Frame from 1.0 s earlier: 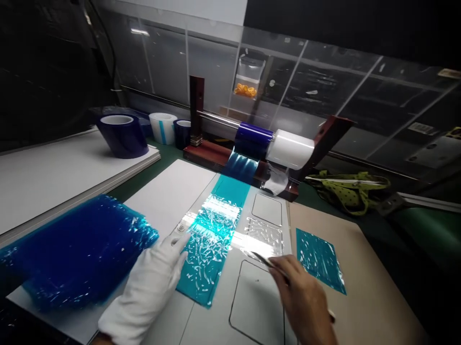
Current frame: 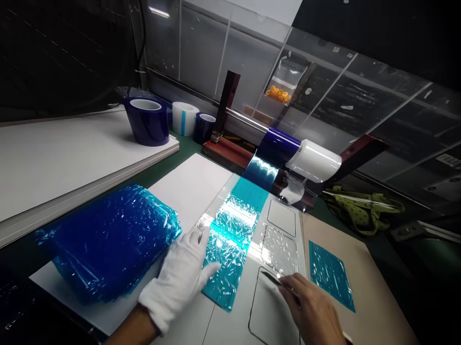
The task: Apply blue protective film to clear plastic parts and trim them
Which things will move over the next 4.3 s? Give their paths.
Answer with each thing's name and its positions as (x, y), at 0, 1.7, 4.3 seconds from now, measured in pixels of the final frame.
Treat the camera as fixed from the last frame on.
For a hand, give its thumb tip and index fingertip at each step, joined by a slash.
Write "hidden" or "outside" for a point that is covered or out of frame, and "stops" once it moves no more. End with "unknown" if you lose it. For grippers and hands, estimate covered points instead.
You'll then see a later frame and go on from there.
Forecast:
white craft knife: (301, 301) (404, 305) hidden
left hand: (218, 259)/(212, 224) (275, 305)/(296, 272) unknown
right hand: (281, 284)/(276, 284) (373, 287)/(361, 285) unknown

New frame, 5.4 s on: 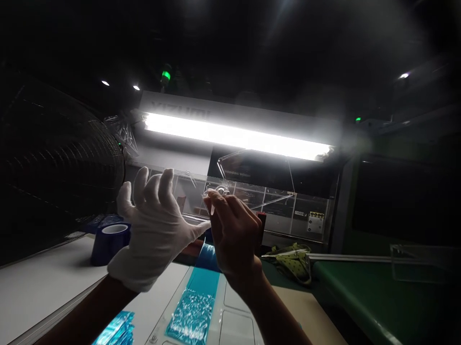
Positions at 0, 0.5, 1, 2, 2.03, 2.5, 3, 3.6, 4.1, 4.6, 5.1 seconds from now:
clear plastic plate: (189, 196) (200, 206) (178, 335) outside outside outside outside outside outside outside outside
clear plastic plate: (256, 187) (261, 197) outside outside outside outside outside outside stops
left hand: (215, 215)/(165, 168) (218, 232)/(184, 187) outside/(186, 285) outside/(207, 317) outside/(207, 317) outside/(200, 326) outside outside outside outside outside
right hand: (210, 201)/(205, 195) (217, 216)/(210, 212) outside/(253, 298) outside/(253, 300) outside/(256, 304) outside/(298, 326) outside outside outside outside outside

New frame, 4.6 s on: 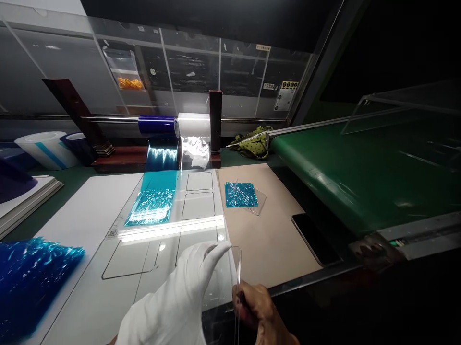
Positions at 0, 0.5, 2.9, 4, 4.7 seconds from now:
white craft knife: (243, 301) (270, 243) (262, 237) stops
clear plastic plate: (222, 292) (174, 277) (183, 242) hidden hidden
clear plastic plate: (251, 199) (251, 199) (241, 217) (204, 263) (202, 261)
left hand: (211, 266)/(229, 241) (180, 291)/(198, 246) (167, 261)/(171, 233) (199, 275)/(200, 243) (197, 289)/(190, 230)
right hand: (232, 320)/(241, 316) (249, 242)/(253, 238) (255, 196)/(251, 200) (216, 250)/(216, 261) (220, 243)/(221, 255)

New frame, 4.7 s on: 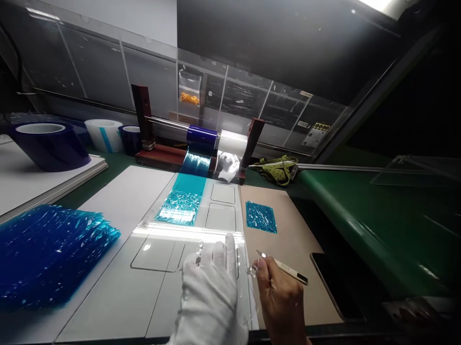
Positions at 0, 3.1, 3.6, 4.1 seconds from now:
white craft knife: (285, 267) (270, 287) (283, 302) hidden
clear plastic plate: (227, 276) hidden hidden (282, 296)
right hand: (263, 263)/(258, 275) (275, 294)/(271, 306) outside/(268, 313) outside/(293, 342)

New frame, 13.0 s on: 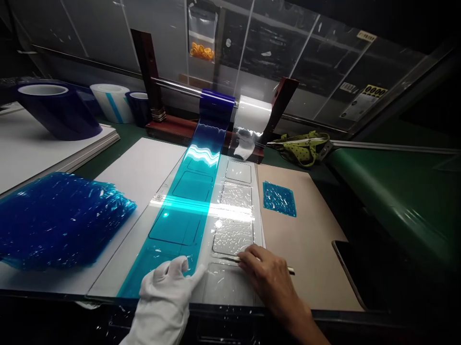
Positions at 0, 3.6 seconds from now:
white craft knife: (256, 264) (298, 262)
long strip of blue protective film: (184, 206) (195, 185)
left hand: (182, 279)/(194, 262) (215, 235)/(216, 223)
right hand: (242, 259)/(238, 261) (281, 252)/(280, 258)

